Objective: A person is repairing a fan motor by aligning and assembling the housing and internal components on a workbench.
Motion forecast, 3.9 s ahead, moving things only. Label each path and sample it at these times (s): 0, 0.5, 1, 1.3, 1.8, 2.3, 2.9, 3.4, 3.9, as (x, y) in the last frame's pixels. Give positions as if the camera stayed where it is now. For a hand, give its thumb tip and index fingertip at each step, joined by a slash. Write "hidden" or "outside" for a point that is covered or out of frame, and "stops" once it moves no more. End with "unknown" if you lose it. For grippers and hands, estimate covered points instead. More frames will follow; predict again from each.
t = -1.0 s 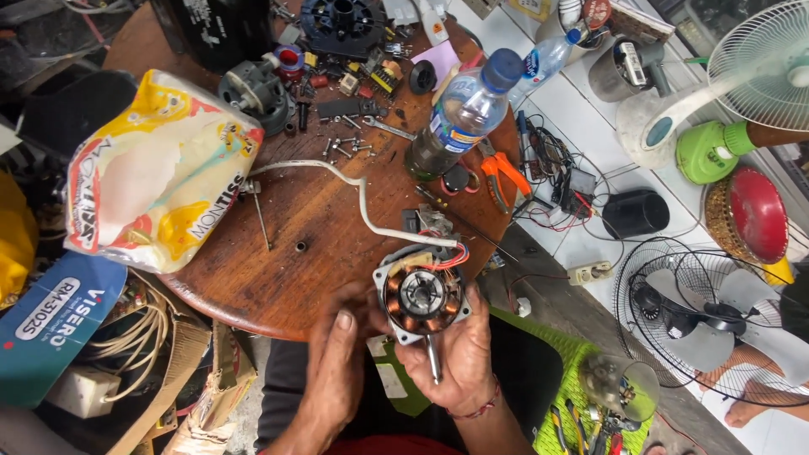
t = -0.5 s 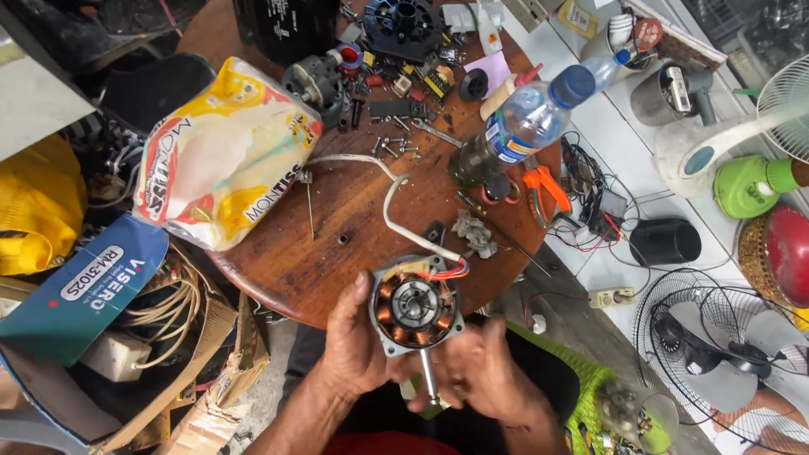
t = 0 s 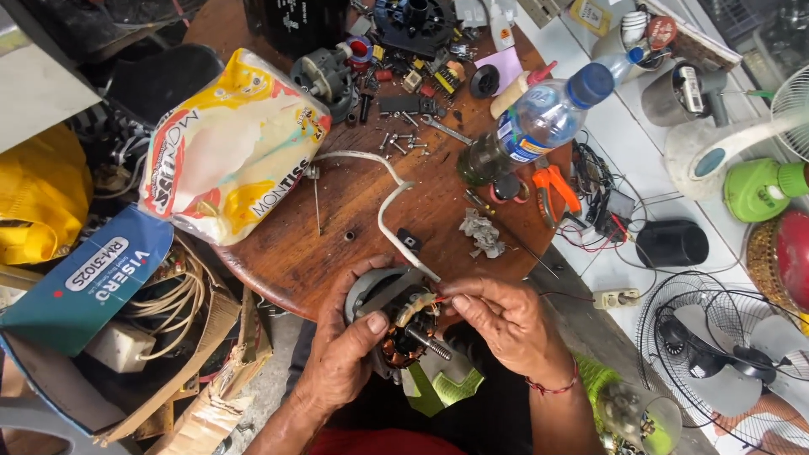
fan motor with copper windings, shaft and white cable: (393, 318) (401, 315) (413, 315) (416, 318) (419, 323) (428, 328) (429, 322) (419, 304) (412, 313)
left hand: (381, 318)/(389, 264) (337, 312)/(386, 266) (368, 310)/(398, 267) (373, 310)/(404, 267) (382, 316)/(410, 276) (389, 325)/(418, 282) (391, 307)/(420, 273) (415, 314)/(400, 263) (394, 308)/(387, 260)
right hand: (458, 305)/(440, 292) (401, 375)/(446, 292) (413, 369)/(453, 309) (412, 371)/(454, 307) (410, 375)/(450, 308) (420, 382)/(463, 300) (409, 371)/(452, 309) (410, 358)/(465, 284) (447, 334)/(485, 348)

